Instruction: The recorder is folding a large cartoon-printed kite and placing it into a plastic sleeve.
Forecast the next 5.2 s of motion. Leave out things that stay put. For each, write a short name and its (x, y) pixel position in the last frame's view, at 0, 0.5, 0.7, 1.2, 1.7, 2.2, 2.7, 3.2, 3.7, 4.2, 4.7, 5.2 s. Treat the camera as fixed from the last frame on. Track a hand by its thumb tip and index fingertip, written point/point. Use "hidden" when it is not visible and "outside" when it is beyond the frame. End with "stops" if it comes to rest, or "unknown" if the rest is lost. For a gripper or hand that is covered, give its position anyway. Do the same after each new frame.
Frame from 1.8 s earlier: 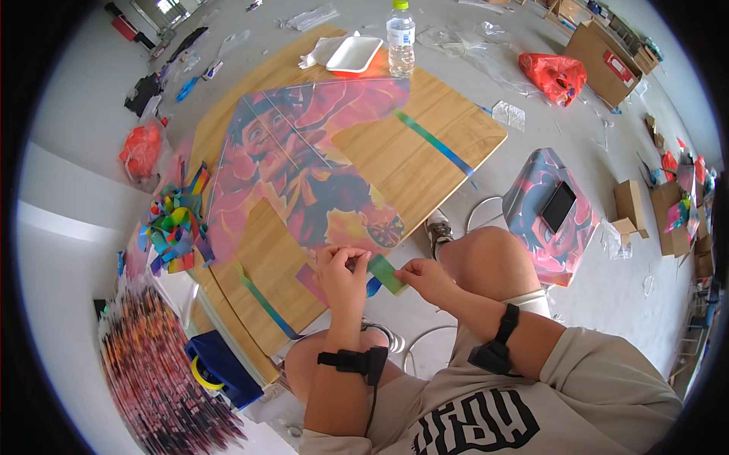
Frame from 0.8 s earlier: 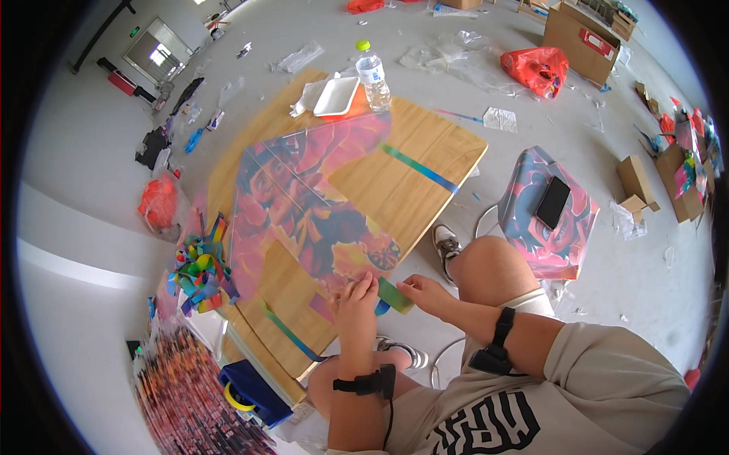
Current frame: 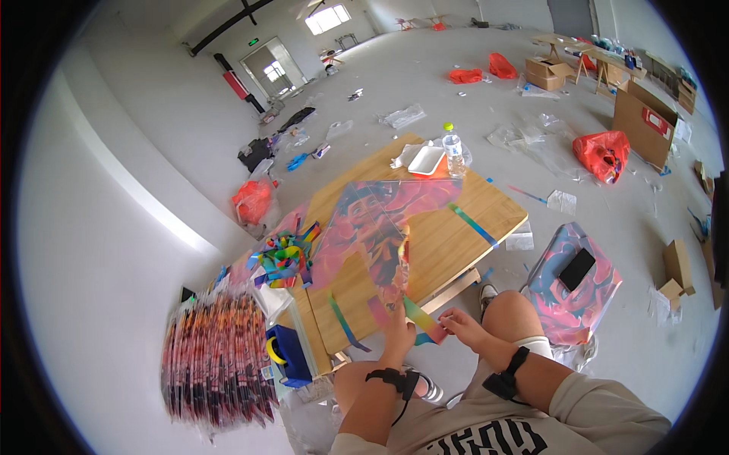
cartoon-printed kite with rainbow tails: (378, 225) (378, 237) (383, 236) (381, 244) (382, 250) (386, 244) (387, 231) (377, 227) (384, 217) stops
left hand: (407, 321)/(400, 293) (417, 334)/(420, 333) (443, 346)/(444, 346) (427, 443)/(451, 412) (355, 449)/(353, 417) (259, 395)/(266, 390) (225, 275)/(230, 273) (237, 172)/(241, 172) (246, 136)/(249, 137) (278, 149)/(281, 149) (294, 166)/(301, 165) (353, 226)/(353, 219)
right hand: (441, 319)/(438, 318) (444, 322)/(435, 325) (453, 313)/(442, 315) (452, 306)/(438, 316) (449, 307)/(435, 318) (441, 312)/(428, 326) (445, 309)/(432, 325) (440, 294)/(425, 298) (439, 289)/(427, 295) (420, 304)/(412, 300) (418, 308)/(411, 303) (422, 303)/(414, 300)

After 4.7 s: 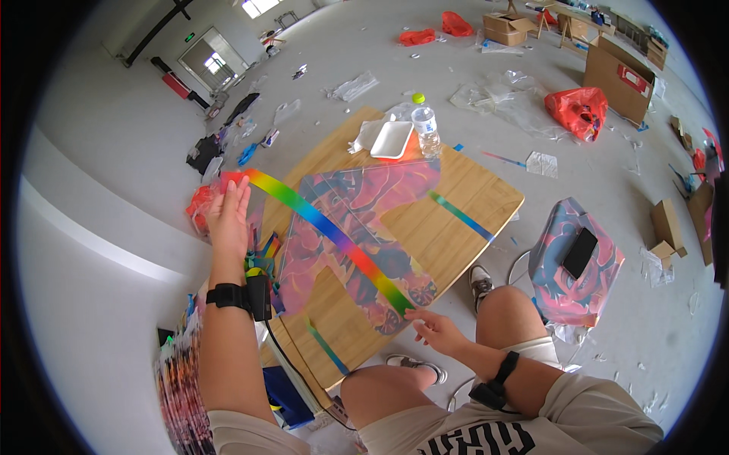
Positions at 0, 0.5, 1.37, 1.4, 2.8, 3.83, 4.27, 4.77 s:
left hand: (229, 184)/(239, 179) (320, 248)/(317, 235) (393, 295)/(390, 290) (395, 295)/(391, 290) (411, 304)/(394, 282) (408, 302)/(393, 283) (398, 296)/(378, 279) unknown
right hand: (415, 324)/(405, 317) (418, 318)/(408, 315) (442, 314)/(435, 315) (444, 313)/(436, 314) (391, 251)/(378, 234) (381, 262)/(366, 247) (387, 250)/(369, 238) (408, 267)/(388, 254)

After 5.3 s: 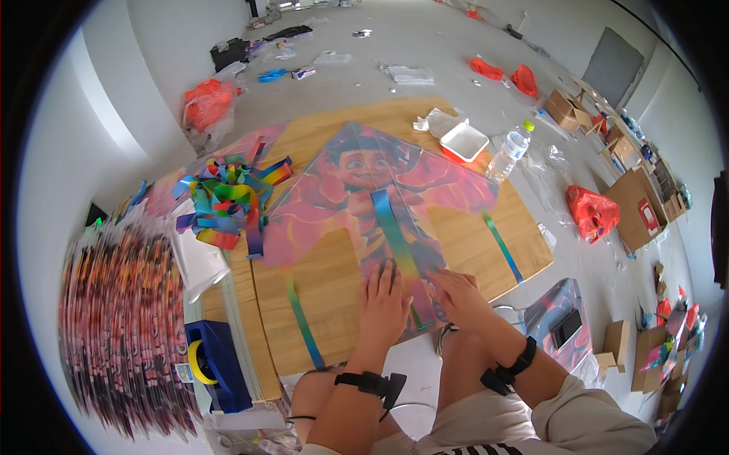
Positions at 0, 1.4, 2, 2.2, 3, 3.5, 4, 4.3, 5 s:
left hand: (409, 300)/(399, 272) (419, 349)/(413, 317) (417, 349)/(412, 312) (417, 352)/(415, 316) (381, 276)/(388, 260) (397, 237)/(382, 208) (394, 221)/(377, 195) (389, 215)/(374, 191) (389, 210)/(376, 187)
right hand: (444, 294)/(431, 274) (437, 340)/(431, 319) (436, 342)/(428, 321) (438, 341)/(428, 321) (429, 340)/(424, 322) stops

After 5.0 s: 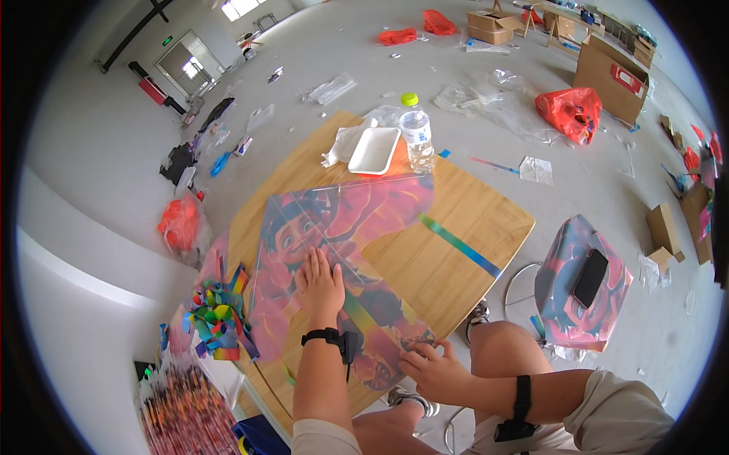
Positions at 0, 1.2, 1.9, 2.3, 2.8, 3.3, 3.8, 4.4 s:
left hand: (337, 266)/(317, 250) (328, 346)/(322, 329) (381, 367)/(357, 346) (382, 367)/(361, 347) (388, 365)/(359, 345) (388, 362)/(360, 340) (340, 358)/(325, 345) (270, 349)/(260, 338)
right hand: (422, 379)/(406, 364) (420, 356)/(410, 344) (422, 349)/(398, 333) (419, 351)/(396, 334) (412, 345)/(391, 321) (407, 345)/(383, 321) (421, 336)/(401, 318) (426, 330)/(412, 313)

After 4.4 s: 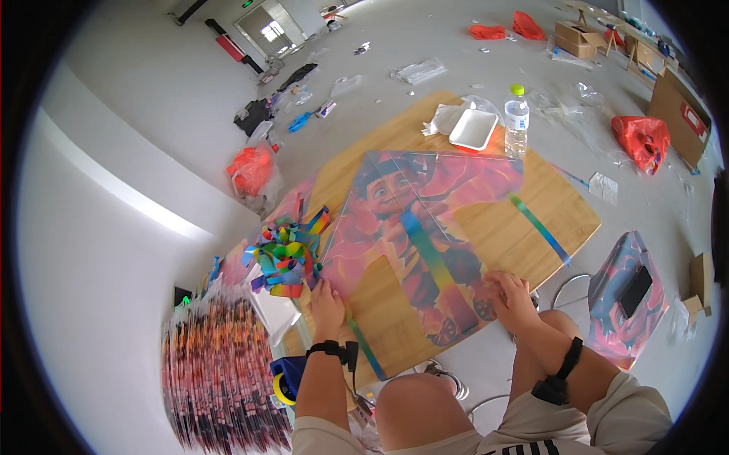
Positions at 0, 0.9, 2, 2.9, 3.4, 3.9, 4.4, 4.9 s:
cartoon-printed kite with rainbow tails: (412, 223) (412, 226) (413, 222) (439, 205) (442, 209) (443, 209) (441, 204) (443, 202)
left hand: (334, 292)/(326, 279) (321, 279)/(310, 281) (352, 214)/(349, 234) (385, 195)/(398, 191) (447, 238)/(430, 212) (452, 240)/(437, 216) (453, 240)/(438, 216) unknown
right hand: (496, 296)/(489, 277) (503, 294)/(495, 276) (465, 263)/(454, 241) (476, 186)/(477, 197) (492, 183)/(494, 193) (494, 186)/(495, 192) (538, 200)/(539, 179) (471, 347)/(465, 305)

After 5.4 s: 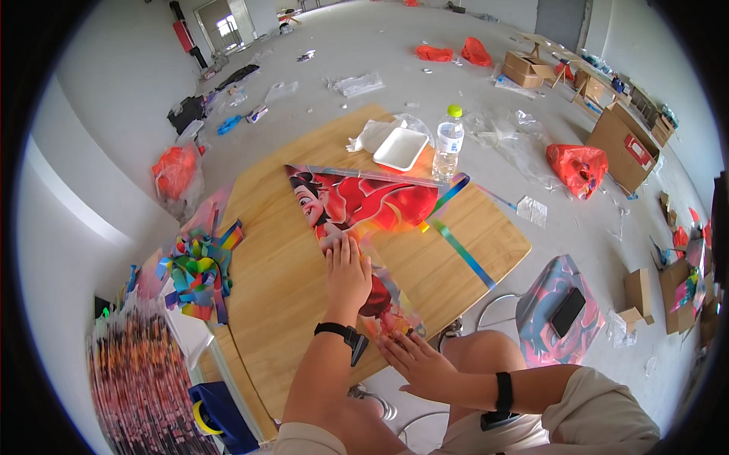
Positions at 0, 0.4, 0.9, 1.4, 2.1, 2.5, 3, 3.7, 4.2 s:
cartoon-printed kite with rainbow tails: (362, 225) (369, 224) (365, 222) (365, 224) (365, 225) (366, 227) (362, 232) (360, 240) (360, 238)
left hand: (368, 259)/(352, 235) (370, 261)/(358, 235) (368, 261)/(354, 236) (368, 262)/(355, 236) (370, 261)/(358, 235) (370, 261)/(356, 236) (367, 268)/(352, 243) (369, 280)/(352, 255) (373, 279)/(356, 254)
right hand: (406, 390)/(386, 346) (408, 390)/(386, 348) (393, 287)/(381, 263) unknown

